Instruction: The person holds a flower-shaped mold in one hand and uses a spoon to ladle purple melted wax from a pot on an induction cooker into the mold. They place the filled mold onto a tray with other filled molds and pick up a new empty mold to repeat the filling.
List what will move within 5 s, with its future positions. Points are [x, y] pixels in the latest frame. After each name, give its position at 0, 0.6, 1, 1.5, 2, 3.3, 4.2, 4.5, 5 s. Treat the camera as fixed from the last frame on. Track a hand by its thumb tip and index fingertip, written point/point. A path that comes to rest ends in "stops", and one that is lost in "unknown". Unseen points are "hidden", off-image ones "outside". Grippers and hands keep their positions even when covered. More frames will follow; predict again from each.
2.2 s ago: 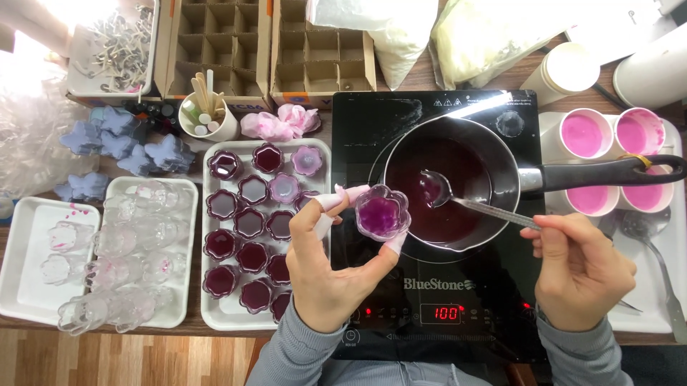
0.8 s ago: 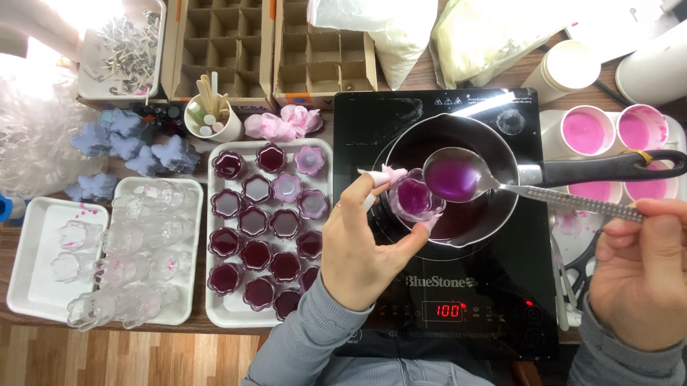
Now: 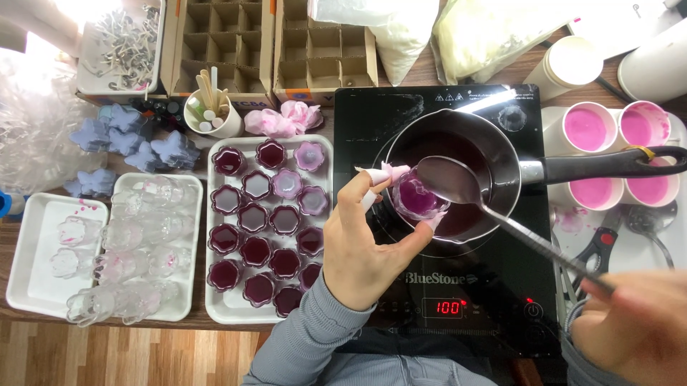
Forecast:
clear flower-shaped mold with purple wax: [416, 196] [411, 198] [398, 196] [393, 195] [409, 197] [418, 197] [408, 199] [407, 199] [401, 194]
long metal spoon: [513, 227] [517, 192] [476, 206] [487, 199] [541, 175] [551, 197] [468, 208] [470, 208] [505, 191]
left hand: [432, 220]/[380, 172] [426, 219]/[372, 177] [413, 219]/[354, 181] [406, 218]/[347, 183] [423, 219]/[369, 181] [432, 219]/[376, 184] [422, 221]/[359, 176] [420, 222]/[355, 177] [415, 218]/[346, 172]
right hand: [622, 294]/[626, 289] [619, 211]/[608, 210] [545, 208]/[538, 209] [574, 204]/[565, 206] [660, 202]/[640, 203] [679, 233]/[658, 229] [534, 207]/[527, 208] [539, 207]/[531, 206] [596, 199]/[586, 200]

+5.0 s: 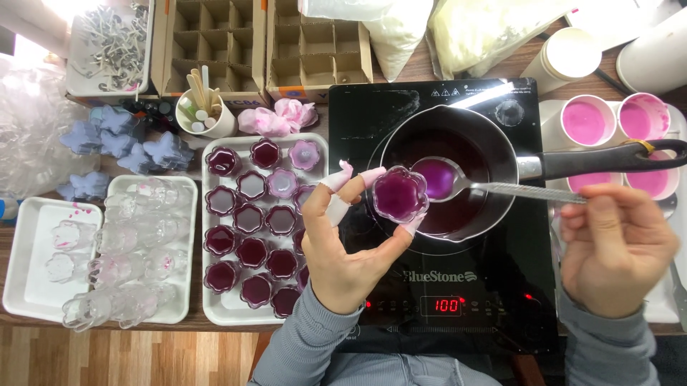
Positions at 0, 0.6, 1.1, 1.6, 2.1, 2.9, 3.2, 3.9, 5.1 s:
clear flower-shaped mold with purple wax: [399, 194] [417, 196] [424, 198] [421, 195] [401, 196] [394, 194] [400, 197] [424, 191] [429, 193]
long metal spoon: [505, 189] [556, 181] [531, 204] [521, 195] [509, 184] [474, 202] [494, 188] [553, 167] hidden
left hand: [414, 218]/[343, 173] [426, 221]/[369, 173] [435, 220]/[380, 170] [429, 220]/[374, 172] [414, 218]/[352, 180] [406, 218]/[343, 182] [413, 219]/[352, 190] [431, 216]/[383, 189] [434, 218]/[385, 194]
right hand: [597, 196]/[586, 197] outside/[667, 216] [671, 246]/[642, 246] unknown

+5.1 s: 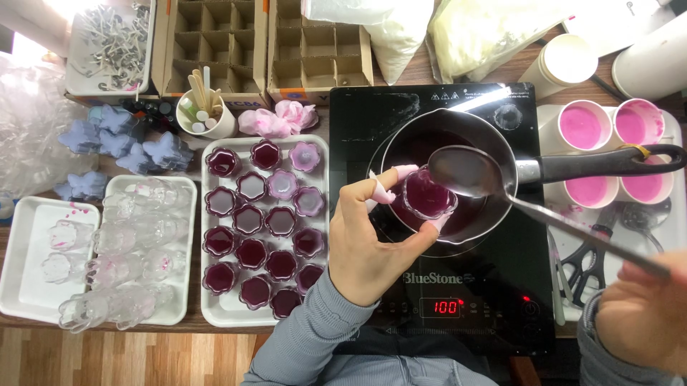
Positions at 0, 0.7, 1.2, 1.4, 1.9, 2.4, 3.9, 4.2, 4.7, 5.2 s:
clear flower-shaped mold with purple wax: [427, 194] [418, 193] [406, 190] [404, 188] [405, 189] [414, 189] [423, 193] [422, 195] [419, 195] [415, 192]
long metal spoon: hidden [535, 167] [475, 194] [465, 199] [494, 184] [558, 165] [560, 192] [548, 167] [503, 178] [535, 166]
left hand: [432, 219]/[383, 194] [429, 219]/[369, 194] [419, 212]/[358, 191] [417, 211]/[356, 191] [418, 211]/[357, 192] [423, 214]/[368, 190] [427, 220]/[376, 193] [428, 223]/[374, 197] [426, 221]/[374, 192] [423, 218]/[367, 191]

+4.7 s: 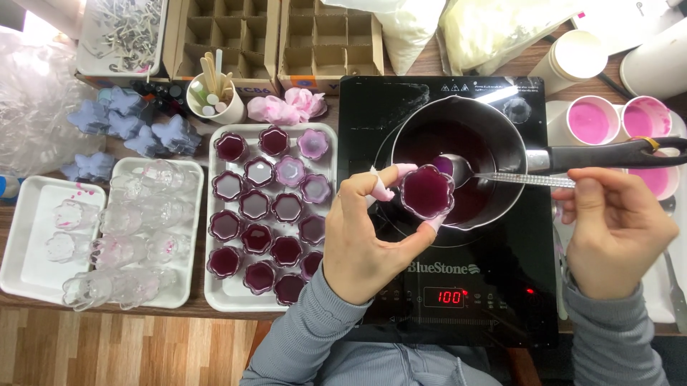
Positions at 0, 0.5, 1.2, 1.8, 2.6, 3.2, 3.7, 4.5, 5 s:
clear flower-shaped mold with purple wax: [426, 192] [422, 189] [432, 191] [432, 197] [381, 221] [372, 225] [365, 230] [273, 272] [213, 293]
long metal spoon: [509, 178] [540, 167] [552, 196] [577, 163] [511, 176] [495, 174] [496, 174] [458, 176] [458, 176]
left hand: [432, 218]/[382, 187] [429, 215]/[375, 186] [446, 214]/[391, 184] [437, 226]/[386, 191] [389, 249]/[330, 226] [385, 251]/[323, 230] [377, 255]/[313, 234] [292, 288]/[221, 287] [242, 304]/[164, 316]
right hand: [585, 172]/[576, 176] [641, 174]/[631, 176] [684, 241]/[660, 227] outside/[672, 209] [574, 186]/[565, 186] [534, 188]/[540, 181] [543, 191]/[550, 188] [373, 258]/[374, 238] [281, 290]/[261, 264]

